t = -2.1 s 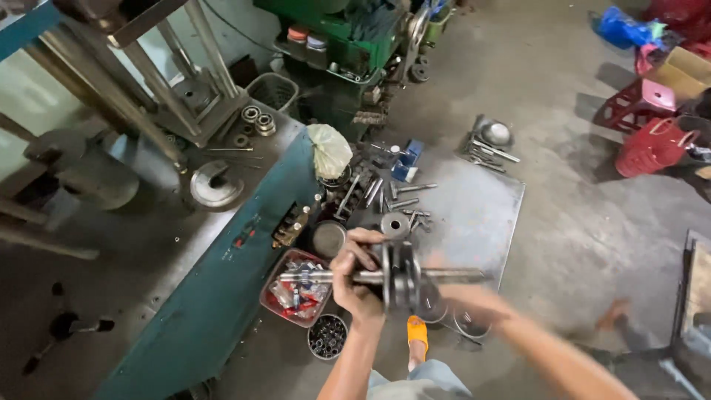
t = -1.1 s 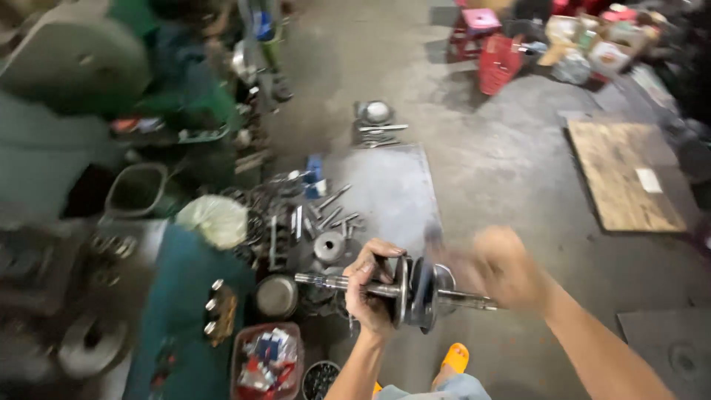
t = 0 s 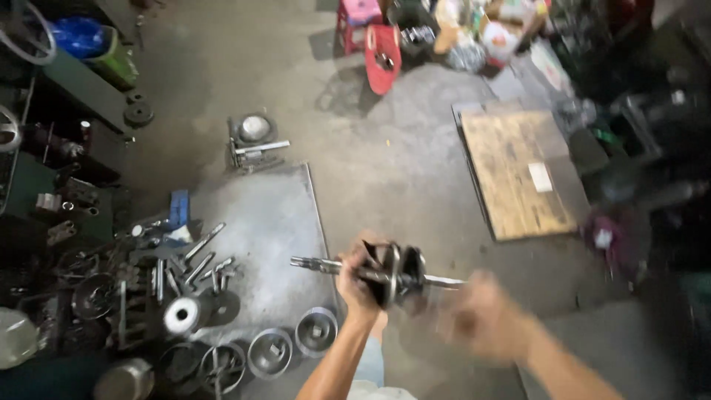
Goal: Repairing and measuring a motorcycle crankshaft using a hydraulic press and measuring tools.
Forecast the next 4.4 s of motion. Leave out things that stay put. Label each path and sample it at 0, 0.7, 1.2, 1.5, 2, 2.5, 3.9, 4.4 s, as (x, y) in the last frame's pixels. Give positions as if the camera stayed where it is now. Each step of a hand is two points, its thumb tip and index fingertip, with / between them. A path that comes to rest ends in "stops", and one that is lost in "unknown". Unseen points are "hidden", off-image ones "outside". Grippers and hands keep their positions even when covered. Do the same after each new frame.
motorcycle crankshaft with connecting rod: (397, 276) (365, 118) (313, 48) (275, 42) (192, 72) (162, 97) (162, 155) (168, 242)
left hand: (358, 255)/(365, 263) (323, 95)/(334, 103) (275, 30)/(292, 33) (243, 47)/(243, 39) (156, 86)/(158, 73) (124, 127)/(126, 111) (128, 179)/(125, 164) (191, 267)/(182, 255)
right hand: (447, 325)/(432, 317) (413, 163)/(415, 170) (325, 19)/(315, 32) (337, 45)/(334, 46) (169, 40)/(164, 53) (123, 74)/(105, 88) (212, 144)/(209, 155) (181, 242)/(168, 251)

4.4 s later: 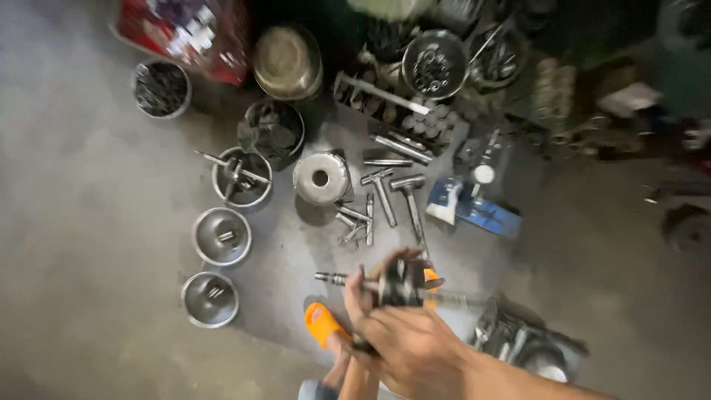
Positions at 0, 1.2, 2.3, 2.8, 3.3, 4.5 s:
motorcycle crankshaft with connecting rod: (400, 287) (330, 253) (326, 276) (330, 275) (336, 268) (315, 261)
steel vernier caliper: (381, 96) (404, 158) (368, 268) (373, 267) (381, 257) (387, 118)
left hand: (352, 271)/(384, 266) (288, 243)/(325, 231) (274, 266)/(315, 243) (278, 264)/(322, 245) (287, 260)/(323, 242) (268, 264)/(301, 244)
right hand: (354, 352)/(351, 317) (426, 188)/(430, 158) (363, 265)/(356, 241) (367, 262)/(359, 241) (373, 256)/(365, 235) (399, 105)/(401, 98)

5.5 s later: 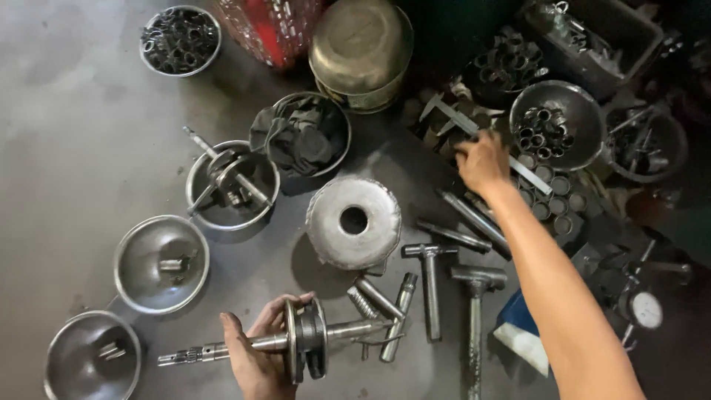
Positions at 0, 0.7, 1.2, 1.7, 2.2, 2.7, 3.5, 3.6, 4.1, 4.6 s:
motorcycle crankshaft with connecting rod: (306, 339) (155, 366) hidden hidden hidden outside (140, 397) outside outside (150, 397)
hollow steel anvil cylinder with notched square base: (353, 223) (353, 223) (353, 223) (353, 223) (353, 223) (353, 223) (350, 251) (380, 234) (393, 217) (382, 211)
left hand: (220, 313)/(294, 299) (109, 321)/(165, 277) outside unknown
right hand: (459, 157)/(459, 146) outside unknown

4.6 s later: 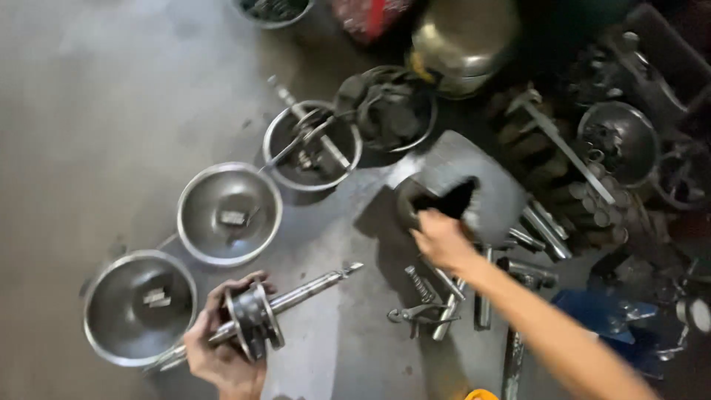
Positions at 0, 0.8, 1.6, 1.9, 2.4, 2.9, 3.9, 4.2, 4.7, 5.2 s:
motorcycle crankshaft with connecting rod: (253, 319) (411, 200) (450, 188) (455, 187) (441, 189) (446, 190) (440, 185) (444, 181) (439, 182) (431, 192)
short steel punch: (448, 282) (448, 282) (431, 270) (528, 264) (465, 166) (456, 164) (455, 169) (461, 166) (445, 163) (429, 165)
large steel-handled hammer: (517, 328) (517, 328) (517, 328) (517, 328) (517, 328) (508, 319) outside outside (561, 320) (509, 317)
left hand: (204, 315)/(241, 280) (403, 187)/(396, 164) (440, 189)/(443, 149) (444, 187)/(461, 151) (461, 187)/(458, 175) (468, 184)/(465, 173) (457, 183)/(459, 172) (460, 181)/(466, 166) (457, 178)/(458, 170) (449, 185)/(447, 172)
right hand: (415, 233)/(423, 223) (439, 328)/(447, 306) (429, 282)/(435, 278) (507, 267)/(533, 243) (489, 191)/(504, 155) (500, 312)/(513, 315) outside (574, 215)/(584, 211) (543, 307)/(552, 304) (486, 224)/(516, 189)

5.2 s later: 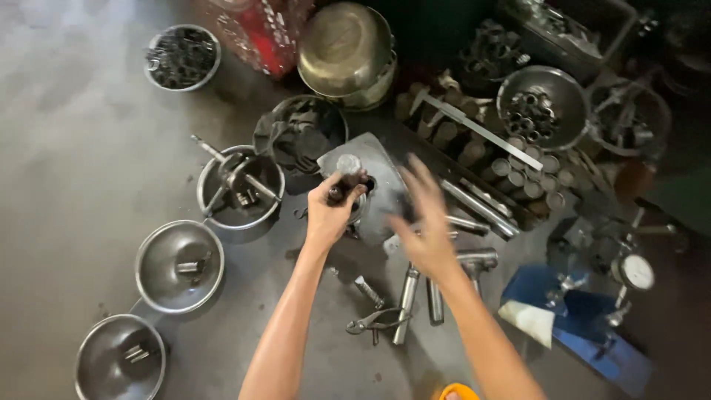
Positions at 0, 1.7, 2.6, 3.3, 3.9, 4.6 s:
motorcycle crankshaft with connecting rod: (347, 200) (290, 217) (261, 227) (255, 289) outside hidden
short steel punch: (350, 172) (453, 289) stops
left hand: (362, 189)/(358, 178) (251, 212)/(270, 200) (213, 227)/(238, 205) (198, 302)/(220, 255) outside unknown
right hand: (391, 221)/(407, 181) outside unknown

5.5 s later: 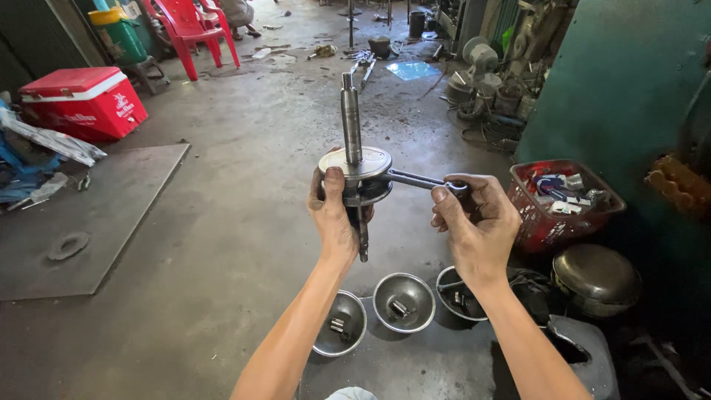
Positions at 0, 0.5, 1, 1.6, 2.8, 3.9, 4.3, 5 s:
motorcycle crankshaft with connecting rod: (355, 178) (386, 240) (424, 314) (487, 331) (568, 364) (561, 360) stops
short steel punch: outside outside outside outside (621, 380) (571, 348) (576, 352) (578, 351)
large steel-handled hammer: outside outside outside outside outside outside (647, 359) (660, 389)
left hand: (332, 170)/(342, 152) (344, 245)/(380, 224) (403, 291)/(423, 290) (479, 311)/(485, 311) (563, 362)/(577, 338) (578, 366)/(574, 356) (578, 367)/(579, 357) (582, 365)/(581, 353)
right hand: (438, 192)/(447, 185) (459, 220)/(459, 210) (496, 317)/(487, 294) outside (624, 393)/(627, 374) outside (645, 356)/(640, 391) outside

